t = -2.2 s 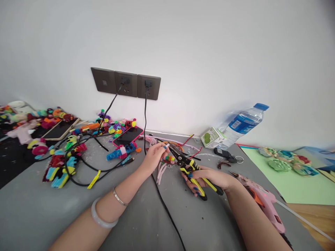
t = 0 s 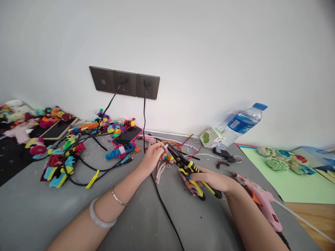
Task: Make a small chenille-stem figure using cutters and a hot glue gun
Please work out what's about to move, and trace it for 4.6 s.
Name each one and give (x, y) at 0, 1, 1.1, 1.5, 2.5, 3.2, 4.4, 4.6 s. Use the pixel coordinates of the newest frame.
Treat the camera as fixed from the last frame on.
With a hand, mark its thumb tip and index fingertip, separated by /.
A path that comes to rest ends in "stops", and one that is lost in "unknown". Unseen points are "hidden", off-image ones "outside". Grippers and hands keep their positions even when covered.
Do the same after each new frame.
yellow and black cutters: (188, 167) (189, 167) (189, 167) (188, 168) (188, 168) (191, 166) (191, 177) (191, 177)
short folded pink chenille stem: (165, 147) (165, 147) (165, 147) (165, 147) (165, 146) (165, 143) (179, 164) (180, 167)
left hand: (164, 151)/(166, 154) (164, 151)/(164, 154) (163, 151)/(164, 154) (163, 150)/(163, 154) (166, 147)/(165, 154) (163, 146)/(163, 153) (175, 164)/(169, 168) (177, 167)/(169, 171)
right hand: (189, 181)/(188, 180) (189, 182)/(188, 181) (189, 182)/(188, 181) (189, 182)/(189, 182) (189, 182)/(189, 181) (194, 171)/(184, 173) (186, 158)/(183, 159) (184, 166)/(182, 167)

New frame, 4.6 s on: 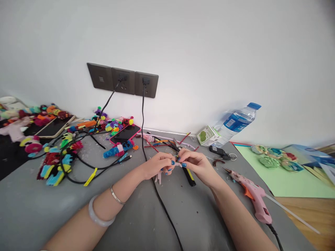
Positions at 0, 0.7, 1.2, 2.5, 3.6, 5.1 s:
short folded pink chenille stem: (177, 164) (177, 164) (178, 163) (179, 163) (177, 156) (173, 172)
left hand: (174, 165)/(167, 168) (175, 165)/(169, 170) (177, 167)/(173, 173) (178, 165)/(173, 172) (176, 158)/(175, 155) (165, 162)/(167, 158)
right hand: (181, 163)/(180, 164) (181, 165)/(178, 165) (181, 164)/(180, 165) (182, 163)/(181, 165) (182, 156)/(181, 156) (189, 149)/(186, 146)

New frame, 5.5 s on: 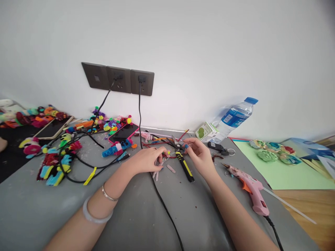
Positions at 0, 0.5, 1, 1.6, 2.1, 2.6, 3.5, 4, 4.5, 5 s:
short folded pink chenille stem: (171, 169) (171, 169) (171, 169) (171, 169) (171, 169) (171, 169) (176, 157) (176, 156) (176, 156) (174, 151)
pink chenille stem piece: hidden hidden (157, 167) (162, 158) (174, 154) (180, 149) (180, 153) (179, 154) (179, 153) (179, 148)
left hand: (159, 167)/(167, 158) (155, 172)/(164, 161) (151, 177)/(161, 169) (156, 160)/(160, 153) (171, 159)/(169, 153) (168, 167)/(171, 168) (170, 159)/(174, 154) (170, 158)/(175, 155) (170, 156)/(174, 155) (168, 151)/(170, 150)
right hand: (186, 147)/(183, 143) (187, 147)/(184, 143) (187, 148)/(183, 143) (185, 146)/(182, 145) (181, 150)/(177, 150) (189, 143)/(184, 146) (180, 148)/(182, 150) (179, 151)/(189, 154) (179, 151)/(187, 154) (181, 151)/(179, 150)

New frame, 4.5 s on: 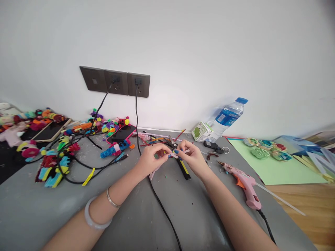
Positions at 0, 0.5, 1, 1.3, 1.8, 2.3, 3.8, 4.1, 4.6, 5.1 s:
short folded pink chenille stem: (173, 155) (171, 150) (171, 151) (171, 150) (171, 151) (171, 152) (174, 164) (165, 170) stops
left hand: (167, 155)/(171, 154) (164, 150)/(167, 150) (165, 150)/(168, 150) (166, 150)/(167, 148) (167, 150)/(167, 149) (167, 150)/(167, 149) (171, 161)/(172, 161) (173, 154)/(172, 157) (173, 152)/(168, 154) (176, 158)/(171, 160)
right hand: (175, 150)/(183, 152) (177, 150)/(176, 149) (177, 150)/(177, 151) (175, 151)/(175, 151) (175, 151)/(176, 154) (175, 152)/(175, 154) (178, 151)/(180, 153) (174, 154)/(176, 156) (175, 154)/(175, 154) (179, 152)/(176, 153)

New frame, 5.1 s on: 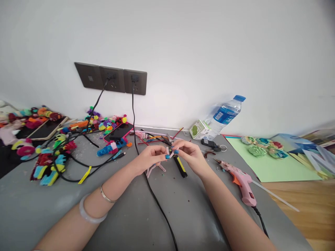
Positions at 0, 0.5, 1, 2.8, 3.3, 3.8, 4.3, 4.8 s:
pink hot glue gun: (241, 178) (241, 178) (241, 178) hidden (240, 179) (240, 166) (202, 141) (195, 146)
pink chenille stem piece: (170, 153) (171, 153) (169, 151) (169, 149) (168, 149) (166, 145) (163, 141) (164, 143)
left hand: (172, 156)/(168, 158) (173, 158)/(169, 159) (170, 154)/(168, 154) (167, 153)/(165, 154) (165, 153)/(165, 153) (163, 150)/(163, 151) (159, 146)/(159, 146) (160, 147)/(160, 148)
right hand: (175, 150)/(173, 151) (174, 150)/(173, 149) (172, 148)/(173, 148) (218, 149)/(217, 151) (239, 187)/(246, 201) (235, 174)/(231, 178) (203, 148)/(192, 156) (198, 155)/(189, 162)

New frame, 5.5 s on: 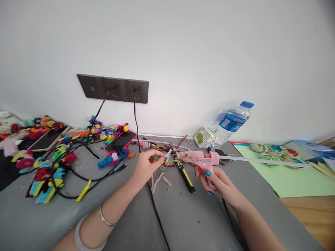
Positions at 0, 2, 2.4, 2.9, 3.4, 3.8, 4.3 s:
pink hot glue gun: (202, 160) (253, 193) (254, 196) stops
right hand: (205, 170)/(197, 178) (252, 196)/(255, 205) (250, 171)/(247, 172) (175, 150)/(173, 151) (173, 151)/(173, 153) (173, 150)/(173, 152) (172, 152)/(172, 155)

